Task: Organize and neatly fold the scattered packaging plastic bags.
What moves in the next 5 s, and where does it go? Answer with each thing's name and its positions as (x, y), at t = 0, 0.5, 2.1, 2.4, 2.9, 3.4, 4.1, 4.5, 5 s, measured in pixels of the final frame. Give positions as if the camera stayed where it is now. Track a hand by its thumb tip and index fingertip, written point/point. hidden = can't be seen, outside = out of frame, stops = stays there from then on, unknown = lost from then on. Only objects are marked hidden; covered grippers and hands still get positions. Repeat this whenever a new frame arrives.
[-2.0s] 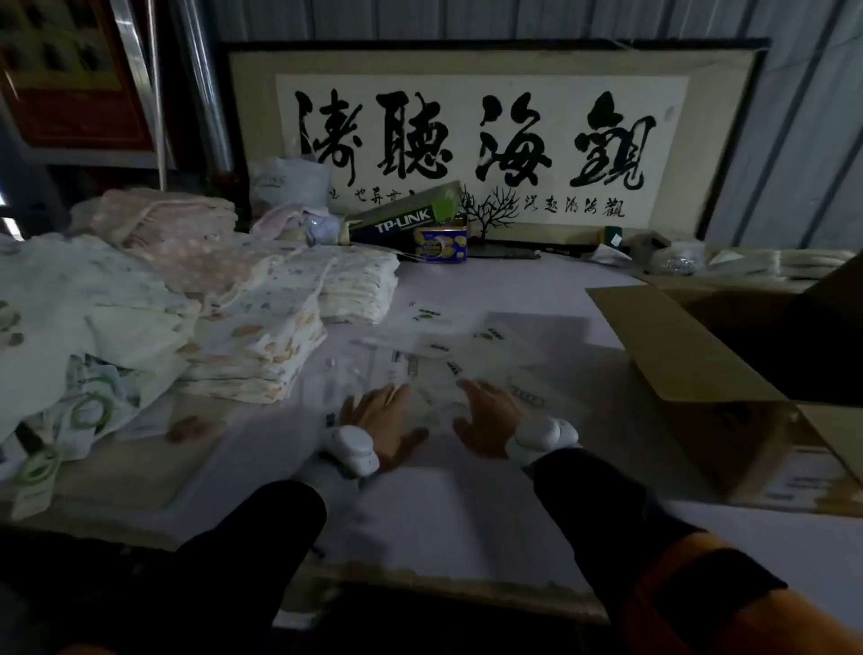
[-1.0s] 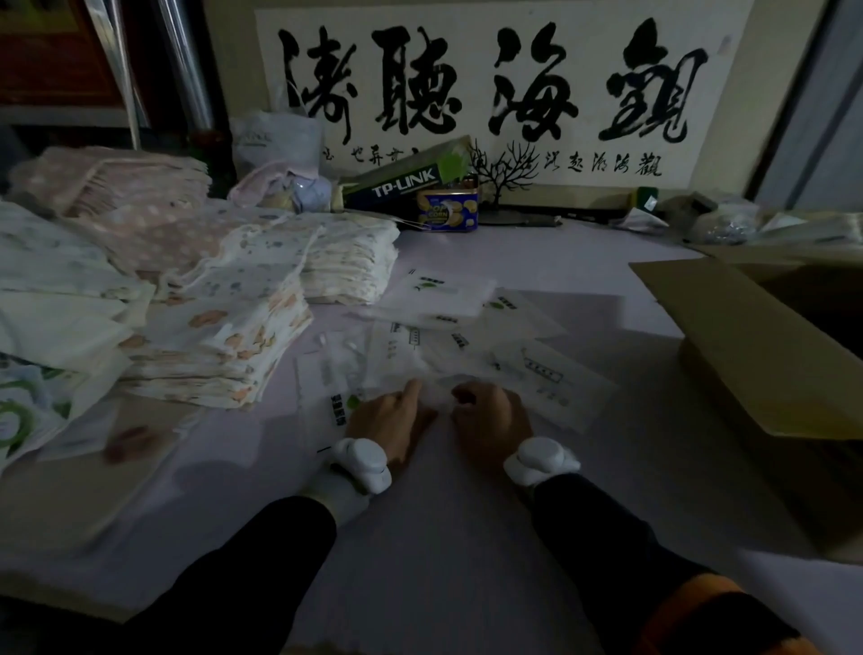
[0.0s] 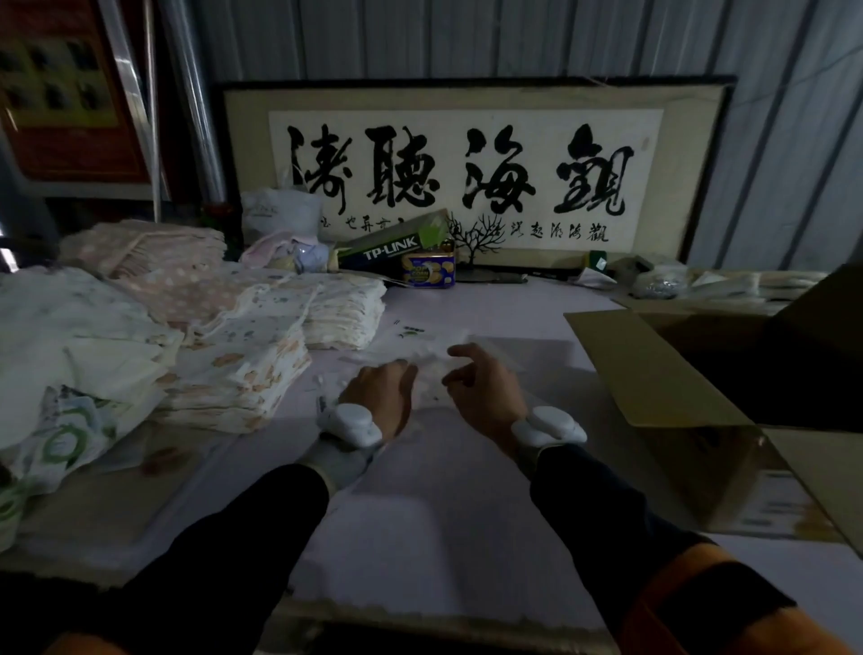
translucent printed plastic bag: (411, 398) (429, 442) (484, 528) (489, 538) stops
translucent printed plastic bag: (387, 391) (387, 391) (387, 391) (387, 391) (387, 391) (387, 391) (383, 405) (401, 423) (432, 457)
left hand: (412, 363)/(403, 380) (464, 343)/(481, 379) (482, 504)/(472, 457) (443, 464)/(434, 441) (413, 429)/(423, 402) (404, 431)/(418, 413) (411, 359)/(398, 364) (444, 344)/(425, 352) (477, 361)/(486, 385)
right hand: (455, 379)/(447, 349) (460, 395)/(452, 395) (494, 475)/(504, 452) (474, 464)/(481, 433) (451, 440)/(455, 424) (445, 440)/(449, 428) (433, 422)/(431, 422) (415, 419)/(416, 404) (482, 387)/(473, 390)

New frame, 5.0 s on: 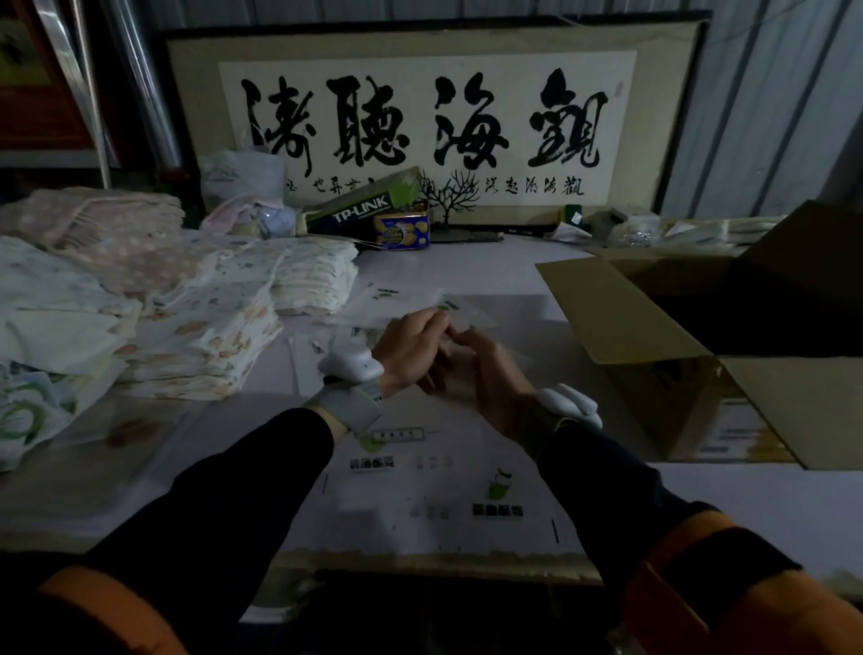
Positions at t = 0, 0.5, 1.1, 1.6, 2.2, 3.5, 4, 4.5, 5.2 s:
translucent printed plastic bag: (405, 412) (444, 440) (450, 391) (427, 396) (464, 465) (460, 463) (404, 471) stops
left hand: (443, 311)/(453, 335) (385, 364)/(379, 382) (458, 320)/(454, 365) (380, 341)/(379, 329) (406, 414)/(398, 383) (409, 417)/(407, 393) (409, 426)/(420, 414) (399, 432)/(388, 408) (428, 407)/(414, 383)
right hand: (449, 336)/(440, 340) (489, 373)/(486, 360) (476, 318)/(437, 341) (491, 342)/(507, 360) (511, 420)/(510, 412) (510, 419)/(519, 399) (468, 437)/(470, 414) (439, 424)/(451, 401) (474, 396)/(484, 373)

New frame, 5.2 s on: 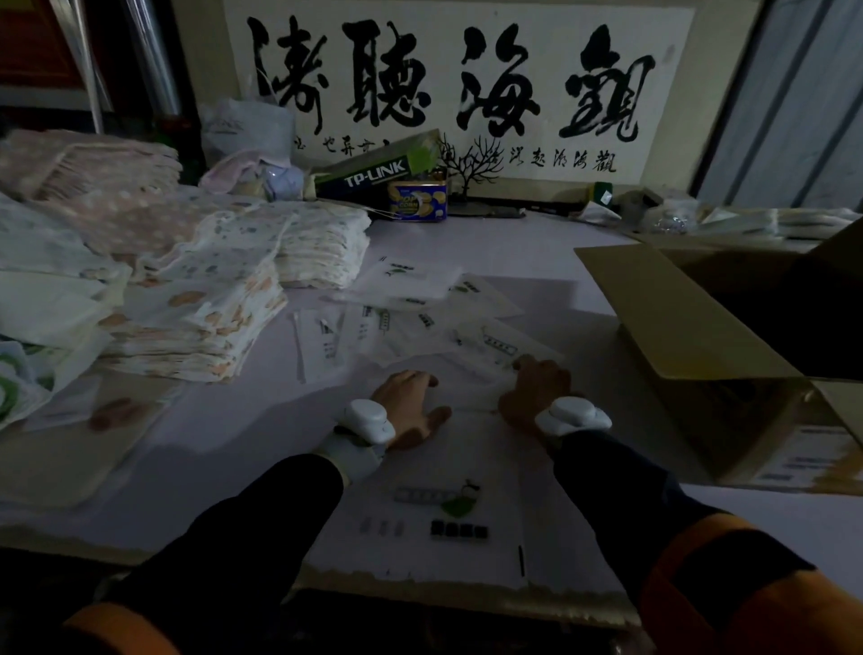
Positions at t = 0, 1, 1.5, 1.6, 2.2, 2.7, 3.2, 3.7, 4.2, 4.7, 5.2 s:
translucent printed plastic bag: (496, 351) (468, 339) (470, 288) (470, 281) (423, 235) (449, 272) (436, 293) (453, 338) (460, 348) (452, 361) (422, 362)
left hand: (450, 406)/(433, 376) (451, 401)/(442, 370) (466, 358)/(455, 358) (465, 348)/(455, 348) (442, 297)/(441, 343) (402, 299)/(394, 299) (374, 230)/(381, 224) (414, 217)/(380, 197) (376, 232)/(382, 264) (377, 261)/(388, 265) (344, 257)/(343, 272)
right hand: (502, 397)/(513, 369) (528, 325)/(526, 322) (540, 243)/(541, 239) (544, 221)/(542, 221) (561, 146)/(548, 151) (574, 201)/(571, 208) (539, 285)/(579, 251) (509, 224)/(490, 245) (536, 240)/(517, 271) (550, 236)/(545, 269) (490, 303)/(485, 315)

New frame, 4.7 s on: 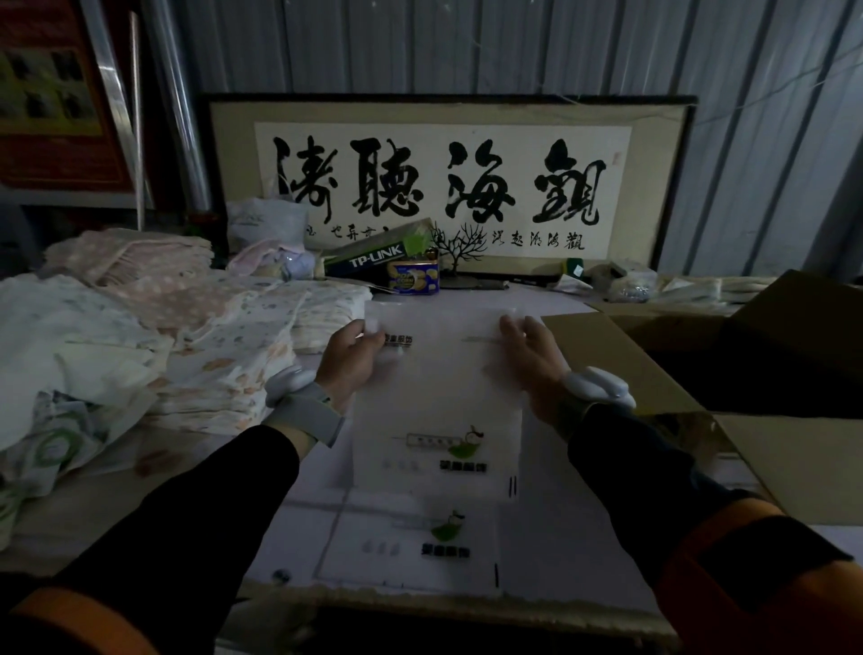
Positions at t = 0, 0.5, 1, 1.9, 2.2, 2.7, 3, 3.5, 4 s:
translucent printed plastic bag: (440, 408) (418, 407) (420, 476) (422, 512) (421, 508) (441, 508) (452, 519) (470, 538) (470, 538)
left hand: (382, 330)/(390, 333) (357, 328)/(356, 339) (377, 439)/(364, 443) (383, 471)/(359, 478) (374, 473)/(349, 474) (375, 473)/(367, 463) unknown
right hand: (504, 311)/(502, 334) (464, 359)/(462, 369) (473, 430)/(470, 438) (468, 457)/(490, 458) (467, 460)/(489, 456) (479, 470)/(501, 447) unknown

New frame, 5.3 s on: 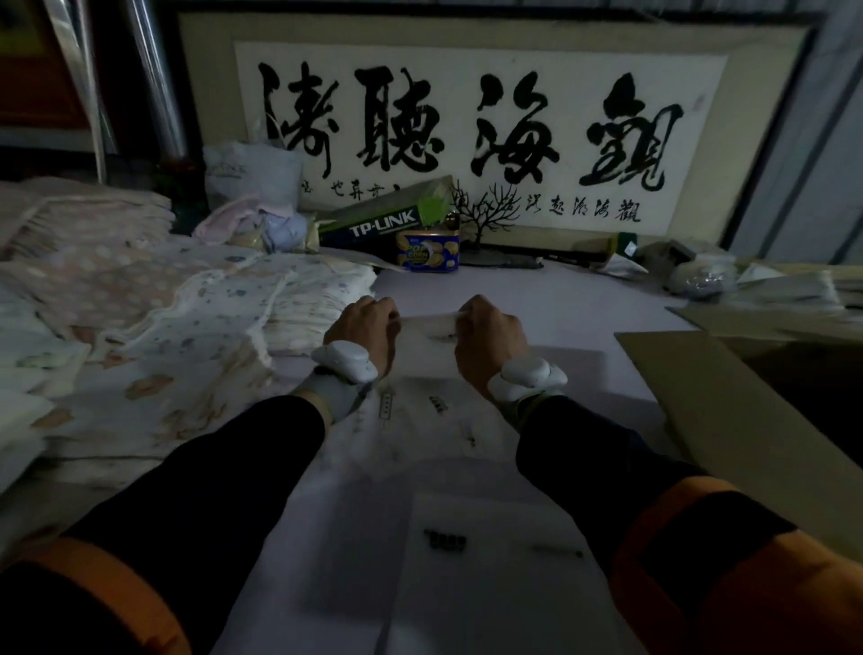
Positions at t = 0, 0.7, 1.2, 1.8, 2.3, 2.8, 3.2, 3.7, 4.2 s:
translucent printed plastic bag: (425, 354) (415, 434) (411, 515) (469, 514) (493, 572) (493, 624) (490, 611) (491, 614) (486, 604)
left hand: (397, 317)/(392, 319) (398, 327)/(411, 323) unknown
right hand: (464, 319)/(461, 319) (485, 321)/(463, 363) (517, 402)/(509, 438) (592, 437)/(580, 437) (591, 526)/(592, 509) (581, 568)/(581, 560) (584, 563)/(591, 538) (580, 545)/(584, 539) (572, 530)/(605, 515)

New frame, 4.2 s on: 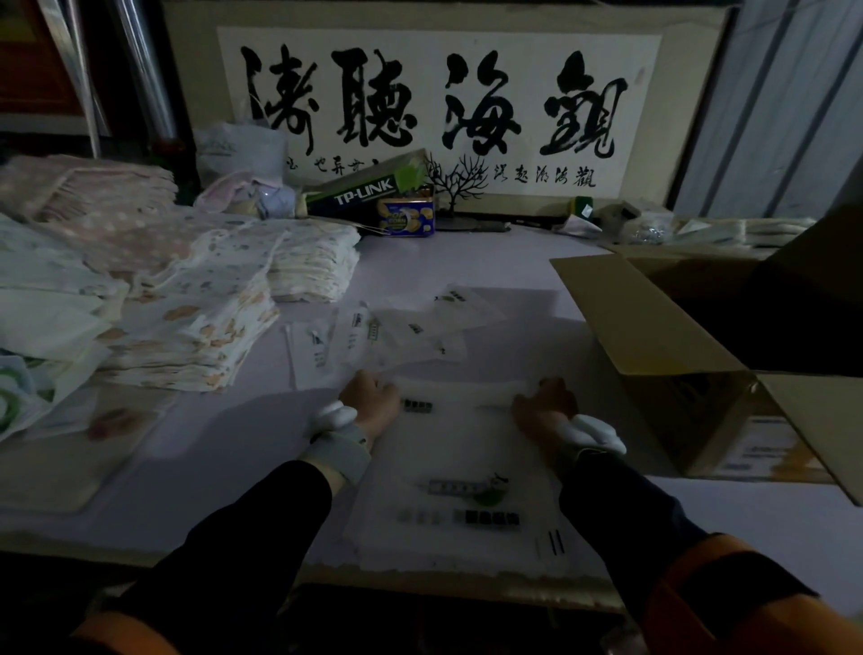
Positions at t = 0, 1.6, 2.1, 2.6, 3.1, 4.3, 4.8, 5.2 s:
translucent printed plastic bag: (415, 339) (415, 339) (415, 339) (415, 339) (413, 329) (334, 282) (339, 291) (359, 319)
translucent printed plastic bag: (461, 309) (461, 309) (461, 309) (461, 309) (461, 309) (453, 255) (471, 271) (463, 309)
left hand: (392, 381)/(388, 394) (365, 372)/(371, 377) (384, 341)/(385, 347) (416, 351)/(403, 324) (413, 335)/(411, 337) (325, 220)/(321, 204) (307, 181)/(306, 179) (324, 198)/(316, 201)
right hand: (516, 395)/(545, 391) (494, 392)/(500, 389) (462, 360)/(466, 363) (449, 330)/(466, 331) (446, 334)/(468, 334) (462, 241)/(474, 232) (485, 184)/(481, 178) (535, 192)/(531, 198)

